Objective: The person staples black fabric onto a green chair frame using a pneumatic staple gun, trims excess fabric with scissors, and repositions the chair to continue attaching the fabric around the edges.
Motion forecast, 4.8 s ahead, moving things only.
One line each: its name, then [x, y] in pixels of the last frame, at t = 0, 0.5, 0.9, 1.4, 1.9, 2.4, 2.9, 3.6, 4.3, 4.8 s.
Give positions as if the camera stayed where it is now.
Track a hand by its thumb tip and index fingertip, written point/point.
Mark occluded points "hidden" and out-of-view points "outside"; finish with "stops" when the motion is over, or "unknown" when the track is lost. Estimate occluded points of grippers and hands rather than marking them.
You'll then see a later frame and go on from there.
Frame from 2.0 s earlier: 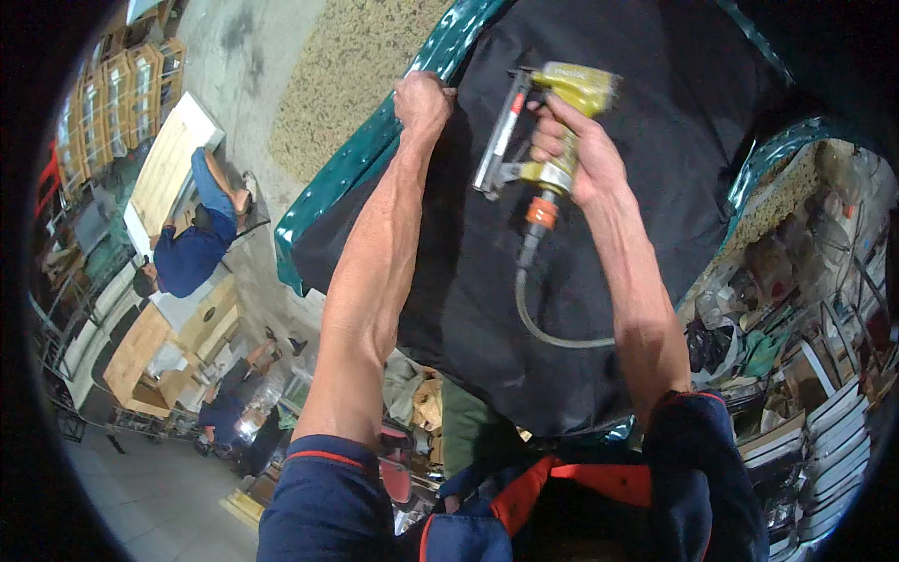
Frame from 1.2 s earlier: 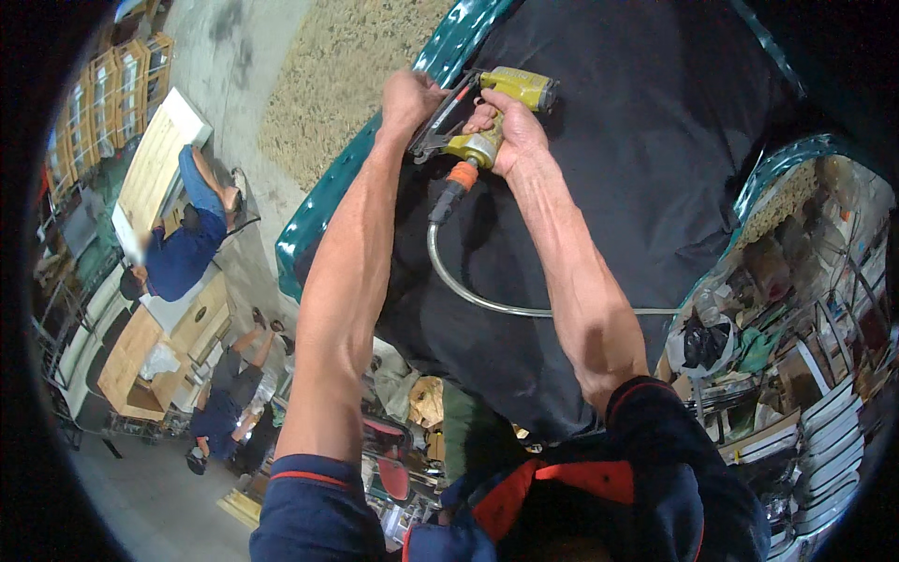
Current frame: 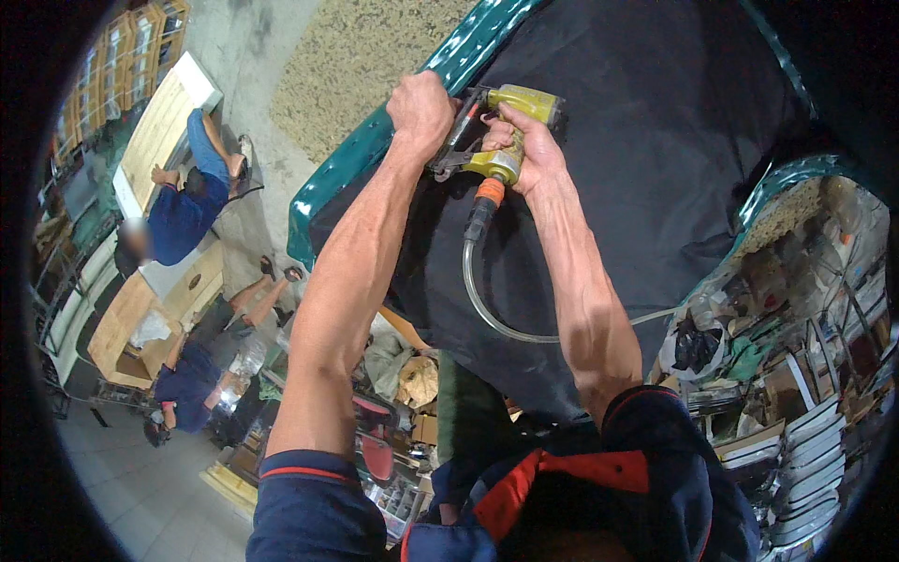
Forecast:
yellow pneumatic staple gun with air hose: [504, 131] [493, 122] [733, 258] [752, 342] [714, 392] [712, 368] [748, 320] [770, 205] [774, 206] [760, 203]
black fabric sheet: [607, 190] [591, 182] [640, 187] [637, 168] [648, 194] [652, 184] [632, 196] [607, 180] [615, 188] [609, 190]
left hand: [456, 102]/[432, 98] [440, 104]/[409, 98] [646, 214]/[632, 201] [682, 247]/[678, 240] [709, 250]/[712, 243] [714, 211]/[719, 204] [710, 232]/[720, 220] [710, 225]/[709, 216] [705, 241]/[706, 233] [703, 244]/[709, 238]
right hand: [499, 103]/[497, 110] [477, 98]/[474, 105] [713, 261]/[709, 267] [754, 331]/[749, 334] [713, 386]/[711, 385] [708, 363]/[709, 362] [739, 319]/[739, 323] [765, 218]/[776, 224] [770, 220]/[779, 225] [760, 217]/[768, 220]

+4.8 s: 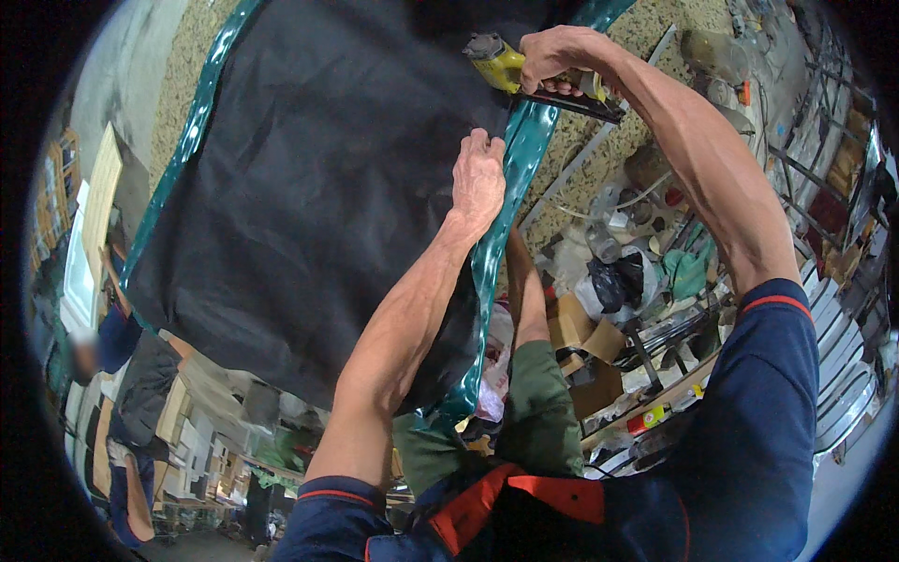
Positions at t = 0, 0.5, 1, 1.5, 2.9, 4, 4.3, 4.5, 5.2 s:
yellow pneumatic staple gun with air hose: [525, 73] [530, 80] [552, 135] [516, 140] [523, 143] [525, 144] [496, 167] [476, 176] [548, 162]
black fabric sheet: [340, 162] [340, 165] [335, 177] [331, 191] [331, 200] [324, 202] [323, 213] [317, 217] [322, 209]
left hand: [493, 160]/[498, 150] [487, 168]/[485, 154] [487, 184]/[494, 160] [488, 184]/[492, 162] [410, 305]/[416, 290] [454, 237]/[465, 210] [458, 237]/[468, 210] [462, 236]/[470, 211] [461, 230]/[458, 222]
right hand: [534, 88]/[552, 86] [535, 95]/[553, 92] [559, 154]/[554, 138] [533, 159]/[533, 144] [530, 167]/[525, 142] [531, 167]/[529, 148] [504, 190]/[515, 179] [493, 196]/[508, 186] [533, 175]/[555, 179]

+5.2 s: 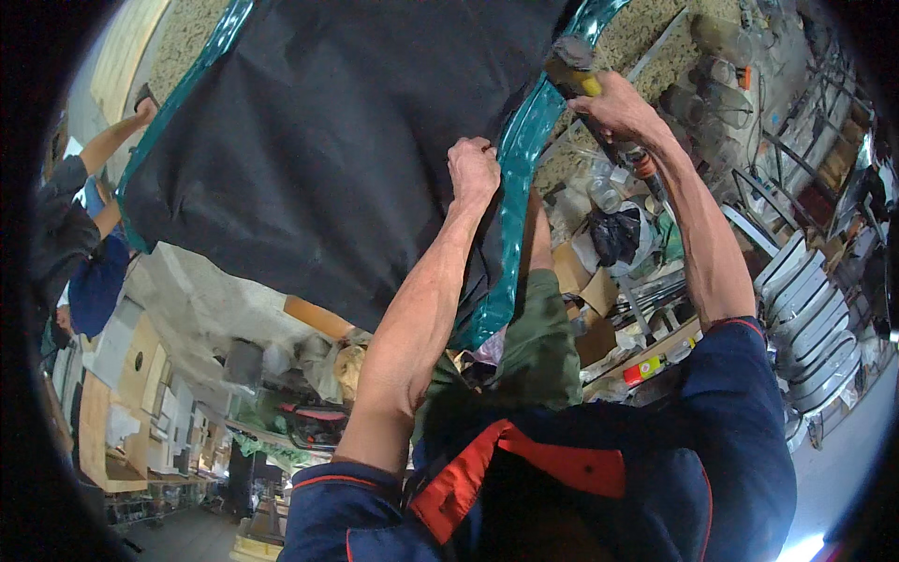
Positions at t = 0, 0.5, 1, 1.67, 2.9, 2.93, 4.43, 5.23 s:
yellow pneumatic staple gun with air hose: [587, 90] [606, 165] [608, 164] [593, 146] [562, 113] [556, 112] [519, 123] [520, 123]
black fabric sheet: [351, 119] [339, 127] [345, 128] [346, 135] [330, 144] [331, 144] [335, 130] [339, 124]
left hand: [492, 149]/[488, 142] [466, 164]/[466, 151] [482, 167]/[471, 178] [480, 181]/[480, 169] [486, 160]/[491, 151] [485, 159]/[492, 149] [462, 196]/[462, 183] [475, 192]/[463, 186]
right hand: [573, 99]/[591, 106] [586, 172]/[598, 181] [588, 172]/[598, 172] [579, 163]/[593, 164] [553, 136]/[565, 132] [549, 134]/[563, 131] [522, 145]/[537, 140] [514, 134]/[531, 141]

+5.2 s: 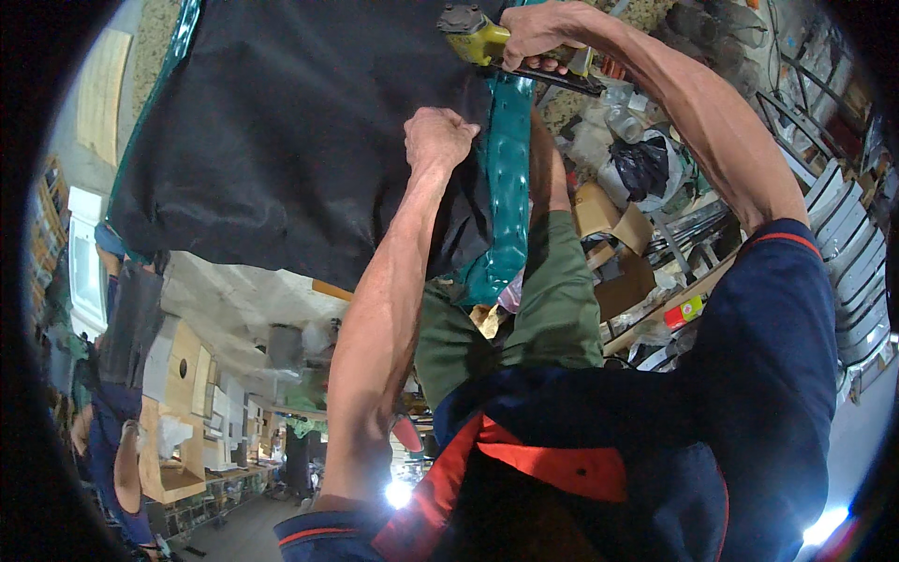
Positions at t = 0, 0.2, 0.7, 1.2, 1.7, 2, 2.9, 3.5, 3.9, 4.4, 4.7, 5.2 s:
yellow pneumatic staple gun with air hose: [503, 45] [503, 44] [503, 46] [483, 74] [490, 71] [495, 71] [486, 105] [504, 105] [507, 104] [511, 109] stops
black fabric sheet: [316, 91] [315, 90] [315, 94] [316, 100] [321, 90] [316, 80] [314, 88] [305, 121] [297, 149] [290, 103] [295, 81] [329, 87]
left hand: [470, 129]/[457, 125] [453, 127]/[446, 120] [468, 136]/[477, 125] [473, 136]/[479, 129] [480, 156]/[465, 141] [467, 181]/[467, 156] [468, 195]/[471, 173] [302, 270]/[316, 272] [297, 356]/[305, 345] [488, 232]/[469, 203] [440, 241]/[450, 210] [442, 219]/[432, 205]
right hand: [499, 57]/[520, 63] [504, 62]/[527, 62] [507, 66]/[527, 61] [503, 92]/[514, 82] [507, 96]/[518, 86] [509, 98]/[520, 88] [507, 130]/[518, 118] [516, 136]/[534, 128] [516, 140]/[538, 130] [520, 141]/[529, 135] [522, 143]/[533, 139] [522, 141]/[539, 136]

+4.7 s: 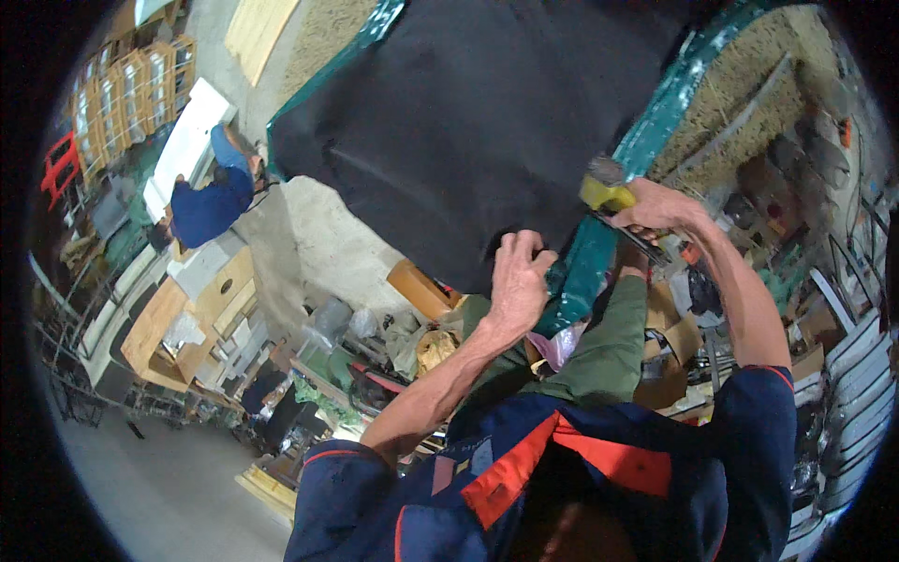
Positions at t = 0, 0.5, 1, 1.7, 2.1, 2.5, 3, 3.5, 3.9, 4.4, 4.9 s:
yellow pneumatic staple gun with air hose: [615, 198] [619, 198] [638, 202] [645, 205] [602, 213] [588, 217] [603, 220] [603, 253] [603, 269] stops
black fabric sheet: [478, 112] [503, 130] [478, 142] [476, 135] [473, 139] [469, 142] [471, 142] [468, 147] [465, 126] [493, 97] [500, 91]
left hand: [535, 272]/[551, 252] [543, 256]/[541, 243] [554, 283]/[556, 275] [560, 264]/[564, 251] [553, 270]/[564, 254] [547, 274]/[551, 261] [540, 300]/[557, 282] [539, 302]/[556, 284] [543, 304]/[544, 293] [349, 82]/[334, 76] [357, 94]/[356, 94]
right hand: [617, 223]/[626, 224] [617, 222]/[631, 223] [631, 226]/[640, 228] [635, 232]/[651, 233] [606, 243]/[619, 238] [600, 244]/[611, 239] [604, 249]/[621, 249] [604, 283]/[621, 284] [601, 297]/[591, 276] [607, 300]/[604, 275] [602, 293]/[601, 273]

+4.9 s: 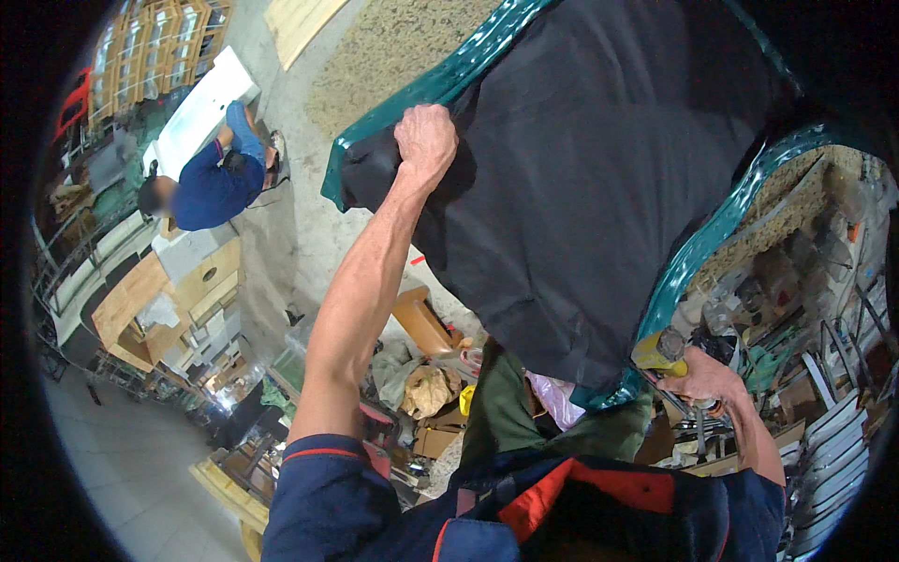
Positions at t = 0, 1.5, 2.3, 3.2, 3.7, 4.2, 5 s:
yellow pneumatic staple gun with air hose: [666, 361] [504, 118] [494, 116] [485, 136] [514, 156] [500, 141] [471, 153]
black fabric sheet: [590, 162] [594, 172] [589, 173] [586, 177] stops
left hand: [442, 122]/[438, 121] [441, 119]/[436, 117] [416, 123]/[425, 115] [423, 122]/[414, 118] [424, 139]/[414, 130] [406, 130]/[401, 129] [398, 142]/[391, 137]
right hand: [661, 386]/[657, 365] [511, 90]/[489, 101] [498, 93]/[486, 100] [489, 109]/[474, 118] [520, 129]/[503, 138] [508, 113]/[488, 122] [477, 124]/[463, 134]

